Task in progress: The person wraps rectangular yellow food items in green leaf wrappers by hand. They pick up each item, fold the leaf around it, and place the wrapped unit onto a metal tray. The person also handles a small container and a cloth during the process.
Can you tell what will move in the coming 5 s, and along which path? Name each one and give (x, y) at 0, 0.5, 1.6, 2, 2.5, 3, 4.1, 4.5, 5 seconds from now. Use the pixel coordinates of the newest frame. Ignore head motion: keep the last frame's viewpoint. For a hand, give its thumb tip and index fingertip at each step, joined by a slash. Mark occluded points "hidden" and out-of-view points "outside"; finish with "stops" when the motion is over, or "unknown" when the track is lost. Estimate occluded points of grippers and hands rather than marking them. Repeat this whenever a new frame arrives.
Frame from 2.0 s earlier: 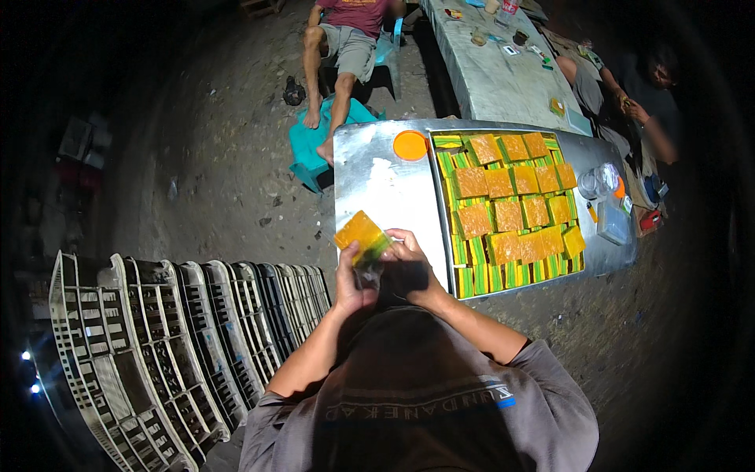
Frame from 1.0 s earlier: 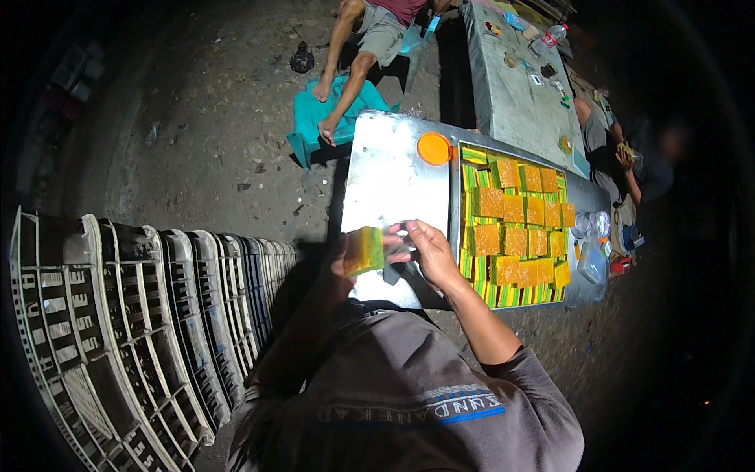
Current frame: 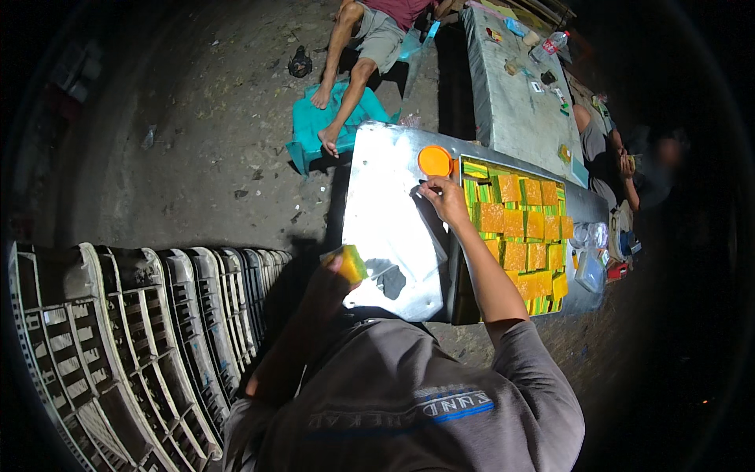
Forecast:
yellow-green layered cake slice: (348, 264) (387, 263) (394, 270) (404, 273) (459, 254) (550, 132) (560, 150) stops
clear plastic wrapper: (361, 265) (396, 264) (400, 271) (411, 274) (464, 254) (551, 134) (559, 151) stops
clear plastic wrapper: hidden hidden hidden hidden hidden (418, 253) (417, 275) (418, 275) (410, 264)
small white label: (422, 183) (423, 262) (399, 272) (413, 272) hidden hidden hidden hidden hidden
left hand: (349, 271)/(346, 258) (382, 252)/(396, 251) (384, 258)/(398, 259) (398, 256)/(412, 258) (453, 246)/(454, 241) (405, 244)/(402, 235) (422, 278)/(417, 257) (416, 268)/(421, 268) (397, 242)/(413, 261)
right hand: (423, 191)/(427, 187) (430, 272)/(434, 271) (413, 284)/(407, 273) (430, 282)/(424, 270) (503, 234)/(499, 223) (567, 139)/(566, 138) (448, 278)/(447, 269) (440, 271)/(437, 270) (484, 224)/(488, 198)

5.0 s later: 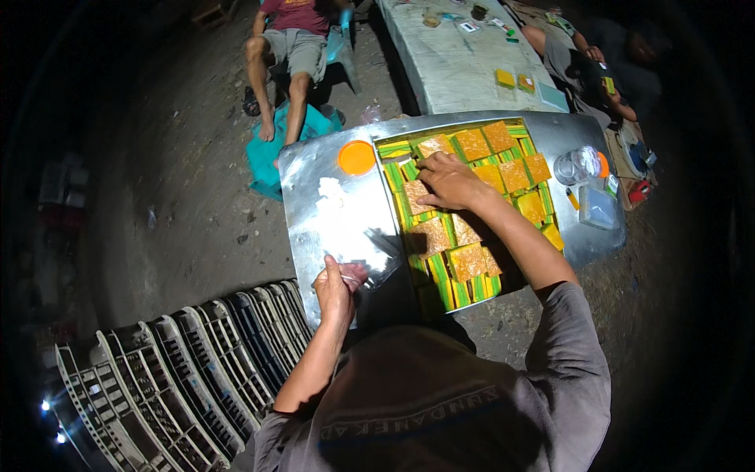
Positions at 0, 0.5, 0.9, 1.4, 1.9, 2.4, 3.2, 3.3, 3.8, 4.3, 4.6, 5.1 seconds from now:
yellow-green layered cake slice: (422, 195) (432, 213) (405, 282) (389, 278) (392, 270) (391, 277) (378, 286) (374, 282) (379, 292) (356, 276) (344, 303) (302, 284)
clear plastic wrapper: (357, 270) (347, 266) (354, 265) (367, 267) (376, 264) (381, 267) (368, 258) (364, 263) (367, 274) (356, 266) (346, 287) (324, 278)
left hand: (324, 257)/(352, 268) (305, 240)/(346, 238) (315, 243)/(352, 240) (371, 274)/(356, 242) (369, 266)/(362, 238) (375, 283)/(367, 248) (320, 271)/(372, 213) (309, 249)/(363, 201) (337, 300)/(393, 222) (327, 279)/(370, 225) (290, 288)/(363, 235) (283, 286)/(317, 229)
right hand: (422, 202)/(418, 172) (431, 220)/(437, 188) (405, 283)/(427, 250) (392, 283)/(402, 258) (397, 291)/(399, 243) (391, 281)/(396, 254) (393, 294)/(403, 261) (386, 301)/(400, 263) (376, 285)/(409, 242) (347, 297)/(389, 233) (348, 310)/(383, 247) (337, 304)/(346, 279)

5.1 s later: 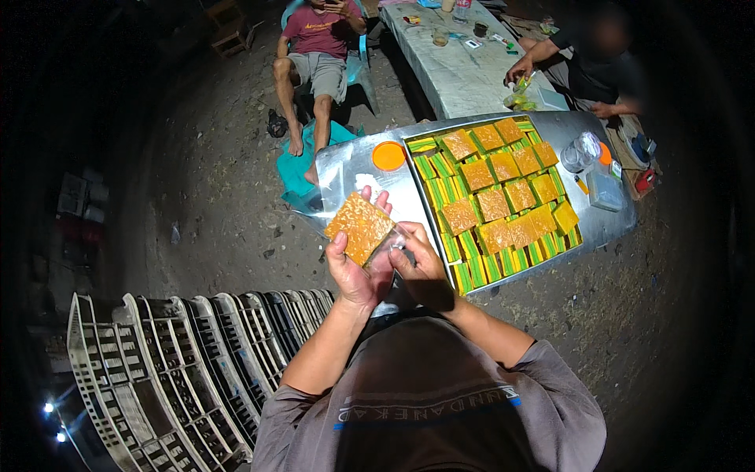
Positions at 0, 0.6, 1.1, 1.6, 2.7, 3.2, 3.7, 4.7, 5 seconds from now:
yellow-green layered cake slice: (359, 229) (378, 271) (371, 271) (363, 273) (375, 276) (387, 281) (400, 258) (422, 248) (428, 258)
clear plastic wrapper: (372, 240) (379, 273) (374, 271) (369, 271) (385, 274) (393, 280) (416, 252) (439, 247) (439, 258)
small white label: hidden hidden hidden (377, 182) (392, 272) (390, 279) (406, 267) (441, 242) (433, 258)
left hand: (341, 229)/(367, 192) (357, 262)/(364, 275) (356, 268)/(353, 268) (361, 277)/(353, 272) (359, 269)/(362, 259) (368, 273)/(375, 267) (383, 248)/(398, 238) (411, 237)/(411, 226) (415, 249)/(415, 237)
right hand: (386, 256)/(392, 238) (379, 263)/(388, 266) (375, 261)/(377, 259) (372, 185)/(382, 181) (398, 271)/(400, 270) (400, 281)/(399, 273) (426, 239)/(429, 218) (448, 240)/(450, 237) (440, 259)/(443, 257)

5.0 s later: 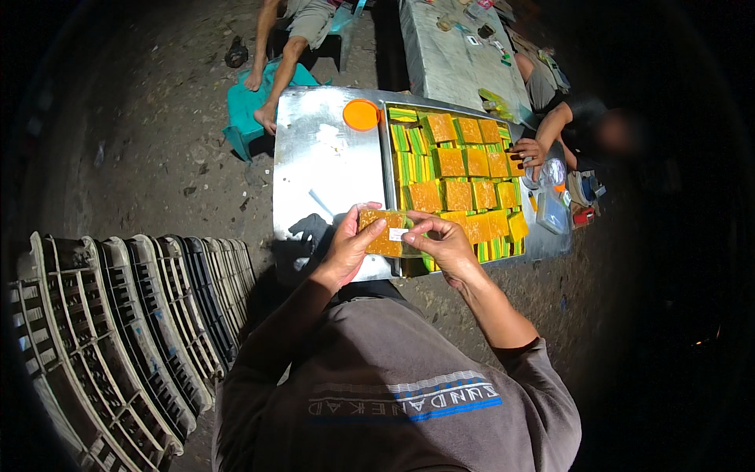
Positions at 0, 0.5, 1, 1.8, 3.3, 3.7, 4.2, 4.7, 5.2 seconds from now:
yellow-green layered cake slice: (383, 232) (382, 238) (389, 222) (497, 76) (513, 90) stops
yellow-green layered cake slice: (440, 129) (440, 129) (440, 129) (440, 129) (436, 133) (447, 133) (402, 212) (382, 222) (395, 212)
clear plastic wrapper: (395, 235) (390, 241) (403, 224) (497, 79) (513, 91) stops
clear plastic wrapper: hidden hidden hidden hidden (373, 197) (347, 194) (358, 207) (350, 216) (384, 210)
small white label: (398, 235) (388, 237) (400, 209) hidden hidden hidden hidden hidden hidden
left hand: (380, 221)/(379, 207) (380, 224)/(384, 217) (384, 205)/(384, 193) (358, 231)/(352, 218) (355, 195)/(367, 212) (330, 167)/(353, 175) (347, 183)/(366, 185) (374, 223)/(358, 191) (383, 220)/(377, 189)
right hand: (407, 238)/(408, 237) (413, 251)/(400, 235) (442, 192)/(436, 182) (493, 105)/(490, 99) (438, 141)/(433, 112) (449, 143)/(456, 118) (404, 213)/(421, 195) (388, 226)/(390, 199) (398, 239)/(408, 182)

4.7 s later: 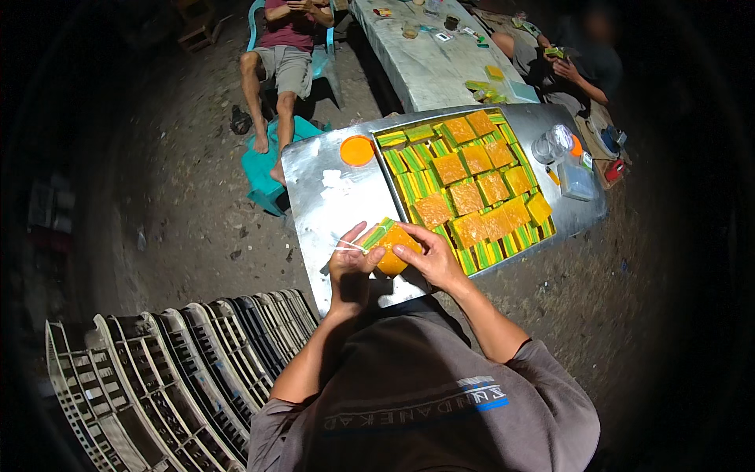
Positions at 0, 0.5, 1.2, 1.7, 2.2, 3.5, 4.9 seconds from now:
yellow-green layered cake slice: (390, 247) (402, 233) (379, 242) (363, 247) (364, 238) (358, 268) (329, 284)
clear plastic wrapper: (361, 249) (393, 233) (362, 238) (359, 246) (365, 239) (358, 271) (335, 277)
left hand: (382, 250)/(364, 224) (392, 244)/(382, 217) (349, 235)/(364, 210) (316, 227)/(356, 201) (329, 223)/(369, 193) (344, 262)/(344, 273) (321, 287)/(323, 277)
right hand: (396, 249)/(395, 224) (410, 258)/(401, 204) (395, 253)/(397, 227) (386, 254)/(386, 237) (382, 263)/(395, 235) (368, 256)/(378, 259) (344, 184)/(347, 182)

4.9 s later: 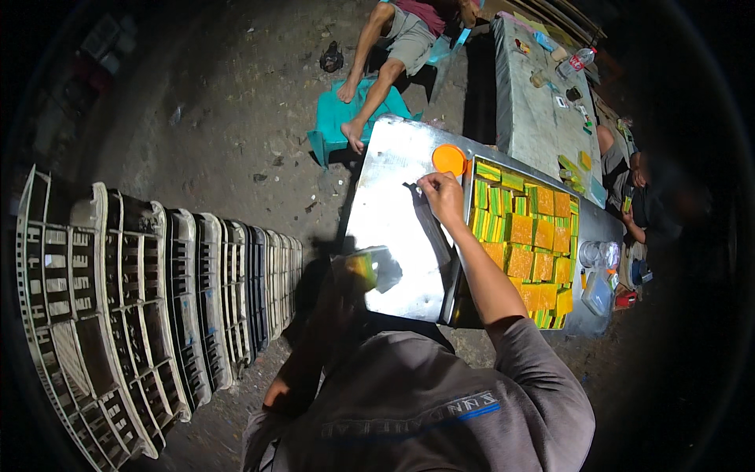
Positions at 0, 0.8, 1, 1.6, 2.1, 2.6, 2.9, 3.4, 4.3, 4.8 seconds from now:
yellow-green layered cake slice: (362, 271) (381, 281) (384, 285) (494, 242) (562, 141) (568, 147) stops
clear plastic wrapper: (372, 268) (389, 284) (391, 288) (494, 244) (562, 142) (568, 148) stops
clear plastic wrapper: hidden hidden hidden hidden hidden hidden (437, 271) (433, 267) (431, 278) (403, 267)
small white label: (419, 181) (394, 285) (388, 289) hidden hidden (569, 145) stops
left hand: (351, 268)/(354, 258) (377, 268)/(384, 257) (383, 273)/(389, 263) (424, 242)/(425, 231) (430, 265)/(430, 243) (422, 258)/(424, 250) (442, 279)/(448, 268) (416, 254)/(421, 262) (429, 281)/(431, 281) (401, 266)/(407, 278)
right hand: (423, 185)/(426, 184) (402, 290)/(403, 287) (408, 305)/(399, 291) (518, 225)/(506, 224) (565, 146)/(566, 143) (518, 249)/(516, 238) (458, 270)/(461, 260) (459, 260)/(460, 252) (453, 272)/(447, 266) (485, 266)/(491, 235)

